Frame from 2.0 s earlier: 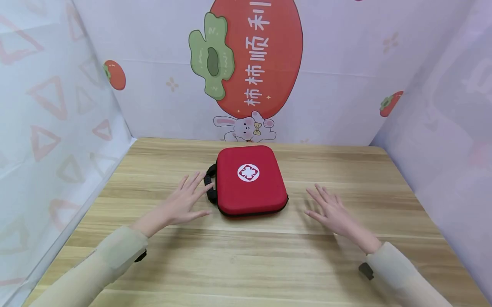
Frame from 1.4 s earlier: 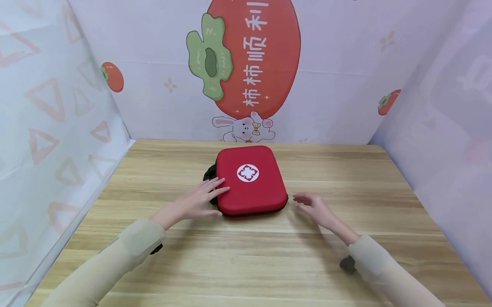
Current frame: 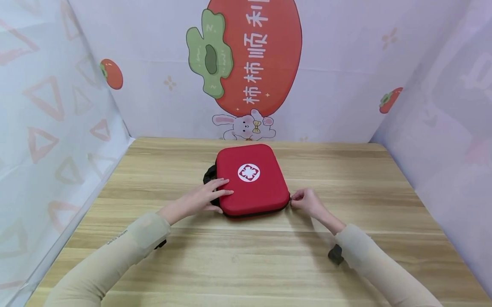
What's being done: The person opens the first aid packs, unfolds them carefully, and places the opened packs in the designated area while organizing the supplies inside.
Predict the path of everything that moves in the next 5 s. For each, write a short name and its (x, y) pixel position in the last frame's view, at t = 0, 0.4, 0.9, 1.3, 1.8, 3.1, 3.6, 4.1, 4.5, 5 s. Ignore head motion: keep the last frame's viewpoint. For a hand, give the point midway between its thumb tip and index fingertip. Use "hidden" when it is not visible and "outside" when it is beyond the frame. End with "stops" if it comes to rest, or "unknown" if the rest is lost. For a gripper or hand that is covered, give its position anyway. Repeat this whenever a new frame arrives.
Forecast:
red zippered first aid case: (251, 180) (251, 180) (255, 182) (258, 183) (263, 181) (267, 178) (259, 179) stops
left hand: (226, 204) (228, 205) (238, 209) (247, 210) (261, 210) (247, 193) (246, 207) (238, 207) stops
right hand: (292, 203) (291, 214) (294, 218) (294, 219) (276, 229) (308, 206) (308, 189) (307, 187) (307, 194) (291, 209)

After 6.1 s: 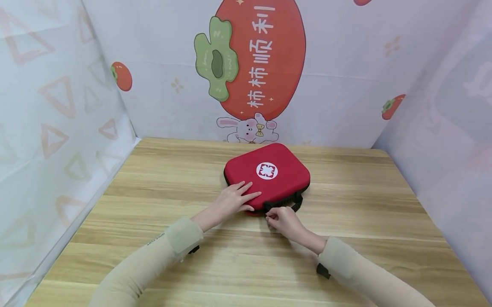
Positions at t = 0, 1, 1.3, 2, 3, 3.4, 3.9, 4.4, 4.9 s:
red zippered first aid case: (267, 179) (269, 178) (269, 176) (262, 181) (257, 184) stops
left hand: (257, 203) (245, 174) (243, 180) (248, 209) (255, 213) stops
right hand: (266, 220) (266, 217) (284, 213) (308, 196) (306, 196) (276, 228) (264, 235) (257, 235) (253, 234)

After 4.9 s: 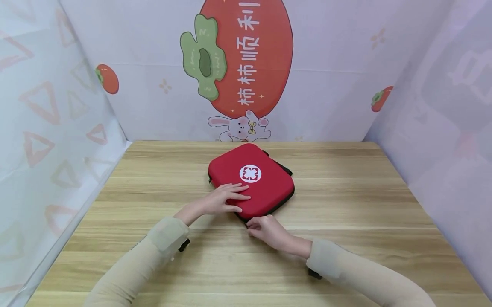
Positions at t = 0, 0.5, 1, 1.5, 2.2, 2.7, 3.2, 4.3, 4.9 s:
left hand: (246, 206) (250, 214) (255, 216) (255, 214) (257, 206) (256, 199) (260, 190) (249, 177) (212, 167)
right hand: (247, 232) (276, 206) (287, 177) (289, 179) (293, 191) (289, 180) (278, 173) (284, 173) (289, 183)

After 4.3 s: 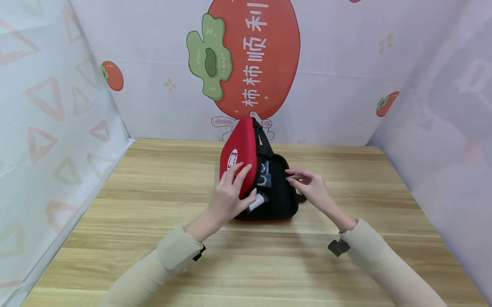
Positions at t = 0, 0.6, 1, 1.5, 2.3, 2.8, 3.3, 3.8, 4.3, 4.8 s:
red zippered first aid case: (256, 181) (247, 183) (236, 182) (231, 184) (249, 193) (257, 199) (260, 203) stops
left hand: (253, 179) (217, 168) (190, 159) (166, 165) (176, 188) (182, 202) (186, 209) (184, 209) (184, 191) (230, 188)
right hand: (288, 176) (292, 186) (292, 188) (295, 190) (317, 202) (327, 209) (331, 212) (331, 212) (331, 206) (331, 206)

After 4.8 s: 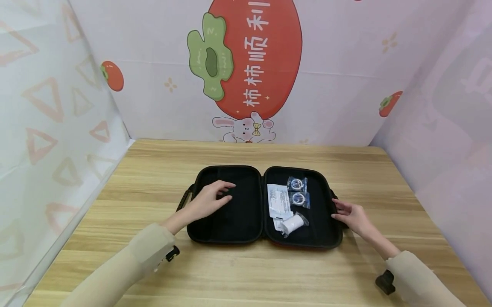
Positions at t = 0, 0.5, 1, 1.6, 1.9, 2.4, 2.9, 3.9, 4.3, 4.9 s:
teal and white bandage packet: (279, 200) (279, 200) (279, 200) (280, 201) (280, 201) (282, 197) (283, 188) (249, 182) (230, 181) (205, 179)
left hand: (233, 193) (265, 204) (277, 213) (277, 213) (277, 211) (277, 202) (280, 187) (245, 173) (226, 172) (196, 169)

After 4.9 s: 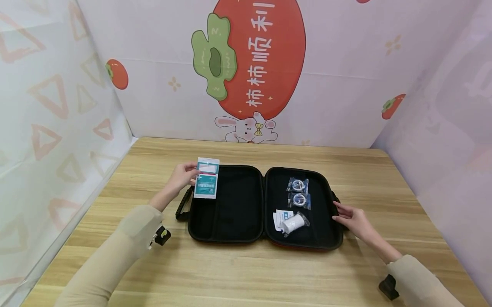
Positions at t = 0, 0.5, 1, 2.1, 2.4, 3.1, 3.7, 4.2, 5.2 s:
teal and white bandage packet: (207, 178) (201, 181) (207, 185) (222, 185) (224, 185) (233, 185) stops
left hand: (198, 168) (192, 172) (199, 175) (211, 179) (215, 179) (221, 180) (221, 180) (222, 171) (286, 212)

